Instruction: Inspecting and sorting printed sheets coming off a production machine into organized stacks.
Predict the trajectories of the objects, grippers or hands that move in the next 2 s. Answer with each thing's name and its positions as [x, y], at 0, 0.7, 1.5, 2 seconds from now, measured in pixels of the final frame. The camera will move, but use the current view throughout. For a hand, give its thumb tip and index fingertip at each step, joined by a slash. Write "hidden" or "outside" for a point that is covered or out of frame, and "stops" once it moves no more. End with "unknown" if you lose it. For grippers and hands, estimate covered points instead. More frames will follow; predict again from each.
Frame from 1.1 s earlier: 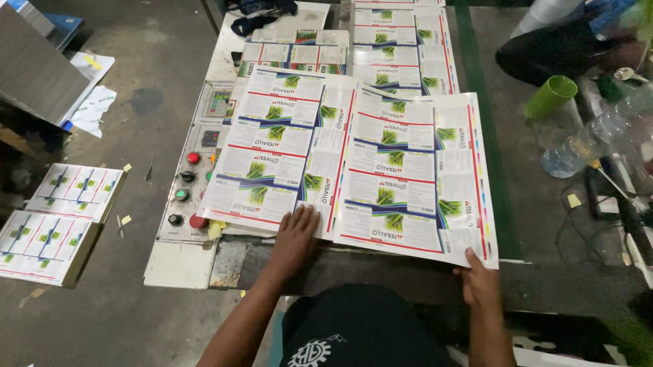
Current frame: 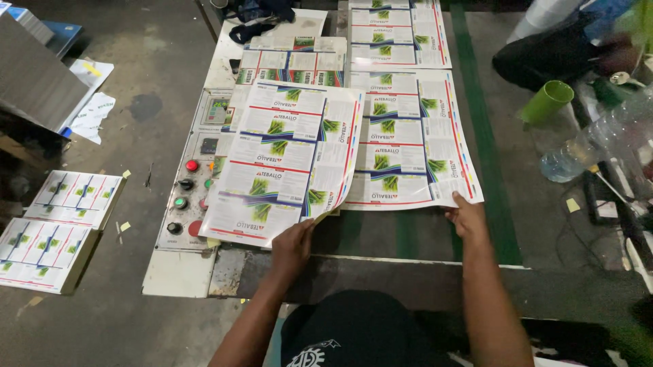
white printed Teballo label sheet: [406, 140] [372, 94] stops
white printed Teballo label sheet: [287, 161] [316, 173] [412, 186] [408, 176]
left hand: [311, 229]/[310, 220] [379, 255]/[381, 238] [299, 231]/[286, 209] [180, 230]/[169, 234]
right hand: [454, 193]/[457, 187] [386, 250]/[377, 238] [486, 256]/[487, 251] [470, 242]/[470, 239]

